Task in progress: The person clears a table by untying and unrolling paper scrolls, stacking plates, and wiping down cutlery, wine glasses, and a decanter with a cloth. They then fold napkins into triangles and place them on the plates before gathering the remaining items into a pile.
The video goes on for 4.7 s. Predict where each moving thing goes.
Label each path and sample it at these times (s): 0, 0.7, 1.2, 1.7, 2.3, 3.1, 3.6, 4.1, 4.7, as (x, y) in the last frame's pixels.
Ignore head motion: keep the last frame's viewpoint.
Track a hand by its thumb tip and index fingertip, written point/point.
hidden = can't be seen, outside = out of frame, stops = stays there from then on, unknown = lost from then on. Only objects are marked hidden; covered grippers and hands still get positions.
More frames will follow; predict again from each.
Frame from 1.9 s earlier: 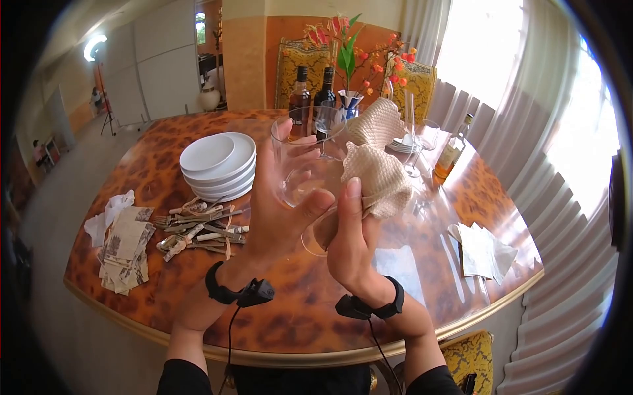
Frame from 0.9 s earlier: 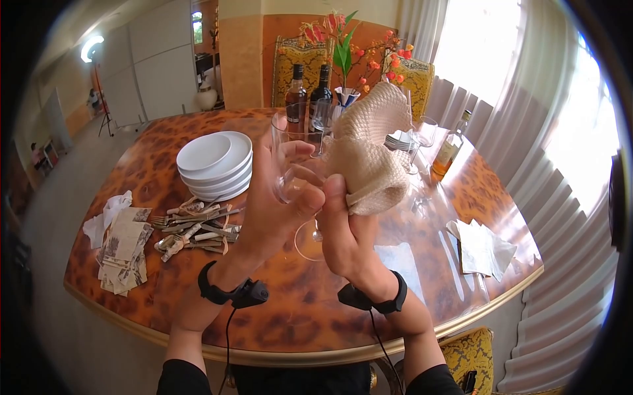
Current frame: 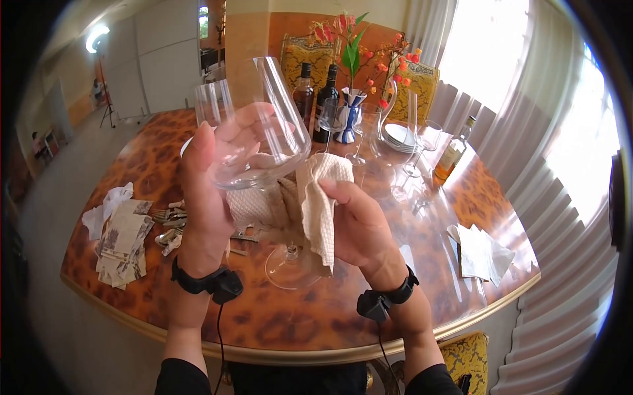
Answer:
beige textured cloth: (295, 205) (295, 230) (306, 210) (319, 189) (309, 205) (315, 148) (285, 208) (302, 276) (304, 217)
wide-bowled wine glass: (259, 153) (278, 164) (293, 158) (213, 130) (205, 159) (233, 158) (244, 149) (238, 161) (263, 153)
left hand: (189, 119)/(266, 110) (207, 126)/(296, 122) (304, 162)/(271, 106) (148, 113)/(212, 86) (172, 203)/(150, 103) (266, 207)/(197, 80) (228, 141)/(229, 87) (160, 159)/(273, 84) (227, 135)/(259, 96)
right hand: (334, 170)/(295, 176) (298, 210)/(271, 216) (288, 199)/(278, 192) (328, 193)/(312, 178) (321, 173)/(307, 171) (291, 193)/(305, 183) (290, 230)/(286, 215) (296, 259)/(269, 256) (286, 220)/(283, 201)

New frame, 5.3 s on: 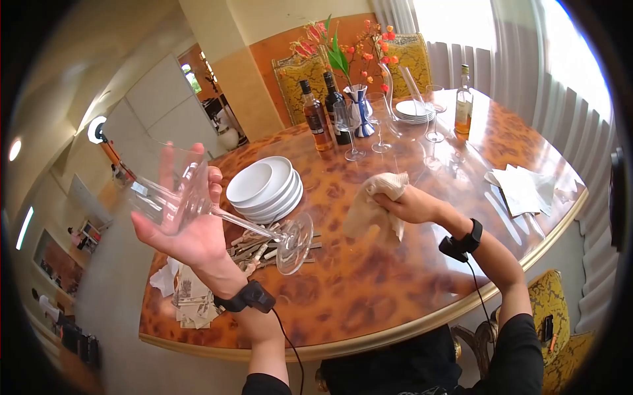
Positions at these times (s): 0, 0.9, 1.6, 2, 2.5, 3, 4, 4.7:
beige textured cloth: (377, 203) (420, 212) (420, 215) (420, 218) (431, 195) (374, 131) (373, 151) (395, 169)
wide-bowled wine glass: (188, 197) (306, 135) stops
tall angular wine glass: (346, 125) (346, 125) (356, 118) (345, 122) (350, 127) (325, 157) (308, 171) (322, 186)
left hand: (123, 217)/(171, 146) (314, 122)/(289, 126) (362, 114)/(338, 92) (360, 119)/(335, 118) (336, 120)/(340, 119) (284, 140)/(323, 128) (284, 140)/(306, 148) (364, 220)/(315, 142)
right hand: (376, 198)/(367, 192) (423, 191)/(415, 192) (419, 195)/(410, 196) (418, 198)/(408, 199) (433, 179)/(424, 176) (344, 173)/(339, 138) (355, 182)/(350, 154) (382, 212)/(377, 185)

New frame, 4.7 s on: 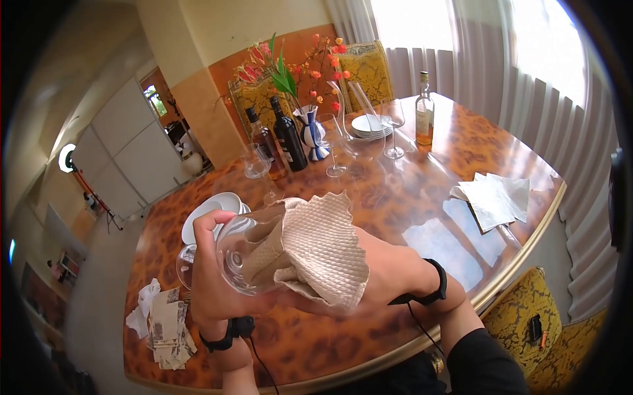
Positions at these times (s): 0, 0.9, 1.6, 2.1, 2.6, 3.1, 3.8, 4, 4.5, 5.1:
beige textured cloth: (312, 247) (331, 260) (305, 219) (308, 267) (314, 191) (317, 195) (242, 235) (233, 263) (265, 243) (266, 245)
tall angular wine glass: (247, 253) (261, 262) (245, 236) (262, 264) (263, 212) (270, 230) (212, 186) (185, 218) (243, 205) (236, 198)
left hand: (291, 292)/(231, 208) (279, 286)/(245, 215) (214, 216)/(237, 208) (257, 232)/(281, 240) (304, 244)/(252, 181) (247, 248)/(265, 194) (189, 227)/(232, 195) (195, 194)/(228, 162) (200, 214)/(246, 182) (227, 208)/(215, 175)
right hand: (297, 298)/(286, 272) (328, 306)/(307, 292) (288, 252)/(281, 234) (319, 301)/(298, 298) (302, 190)/(292, 194) (307, 206)/(297, 183) (276, 254)/(238, 234) (269, 282)/(239, 255) (278, 258)/(272, 241) (271, 259)/(266, 239)

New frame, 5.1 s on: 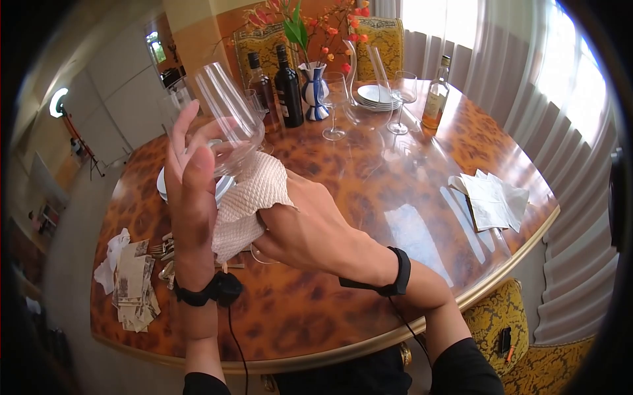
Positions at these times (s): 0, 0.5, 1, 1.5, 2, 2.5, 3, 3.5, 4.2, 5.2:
beige textured cloth: (247, 200) (247, 201) (256, 248) (307, 300) (311, 293) (264, 183) (290, 222) (383, 196) (387, 200) (395, 196)
tall angular wine glass: (220, 136) (178, 145) (199, 161) (192, 257) (201, 257) (196, 134) (185, 139) (287, 107) stops
left hand: (204, 142)/(199, 106) (117, 164)/(175, 108) (119, 202)/(200, 107) (163, 343)/(167, 112) (171, 347)/(188, 120) (152, 135)/(184, 111) (212, 170)/(147, 113) (306, 109)/(269, 99) (300, 107)/(269, 101) (347, 94)/(308, 95)
right hand: (251, 219)/(249, 194) (277, 203)/(230, 192) (234, 218)/(227, 229) (258, 310)/(230, 313) (264, 314)/(230, 307) (281, 185)/(279, 167) (308, 208)/(292, 206) (393, 181)/(383, 175) (393, 190)/(382, 187) (402, 185)/(392, 186)

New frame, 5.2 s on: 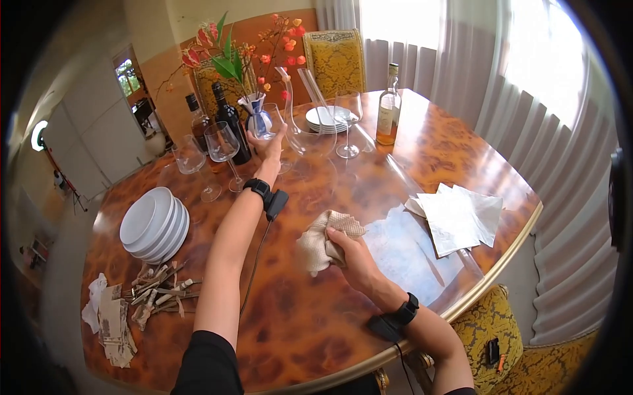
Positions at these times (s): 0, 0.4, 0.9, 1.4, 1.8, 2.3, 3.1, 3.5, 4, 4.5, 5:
beige textured cloth: (324, 240) (333, 231) (206, 212) (155, 219) (182, 217) (137, 239) (169, 250) (181, 213) (146, 295) (153, 263) (173, 256)
slender clear wine glass: (267, 128) (258, 134) (168, 250) (151, 257) (149, 252) (130, 255) (145, 233) (126, 242) (87, 243) (69, 248) (81, 279)
left hand: (284, 126)/(248, 131) (262, 134)/(248, 133) (141, 227)/(181, 230) (137, 225)/(176, 254) (146, 269)/(144, 223) (106, 246)/(132, 221) (114, 234)/(148, 210) (150, 262)/(120, 216) (65, 261)/(89, 210) (54, 262)/(65, 225) (114, 303)/(63, 240)
right hand: (331, 227)/(322, 228) (339, 220)/(331, 221) (203, 263)/(192, 221) (170, 225)/(162, 195) (195, 191)/(174, 193) (140, 278)/(137, 234) (159, 271)/(154, 250) (179, 259)/(177, 243) (157, 301)/(153, 287) (149, 252)/(143, 255) (160, 246)/(165, 252)

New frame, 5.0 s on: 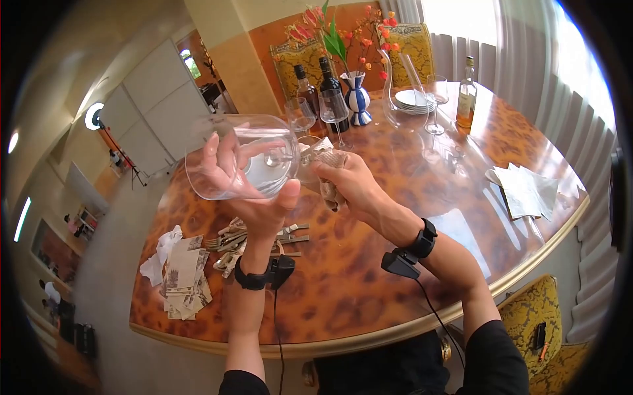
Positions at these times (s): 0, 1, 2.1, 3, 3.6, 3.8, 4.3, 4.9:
beige textured cloth: (324, 173) (310, 137) (343, 132) (352, 136) (304, 121) (314, 133) (308, 149) (321, 178)
slender clear wine glass: (252, 158) (308, 178) (333, 169) (309, 166) (293, 169) (292, 165) (288, 169) (302, 182)
left hand: (295, 183)/(211, 133) (270, 149)/(303, 130) (311, 155)/(338, 169) (279, 145)/(309, 173) (273, 145)/(298, 177) (271, 143)/(294, 180) (254, 138)/(289, 165) (284, 147)/(290, 181)
right hand: (315, 162)/(315, 170) (313, 184)/(292, 167) (345, 131)/(355, 143) (347, 126)/(342, 129) (326, 162)/(315, 140) (330, 178)/(320, 159) (325, 194)/(317, 160) (330, 204)/(310, 190)

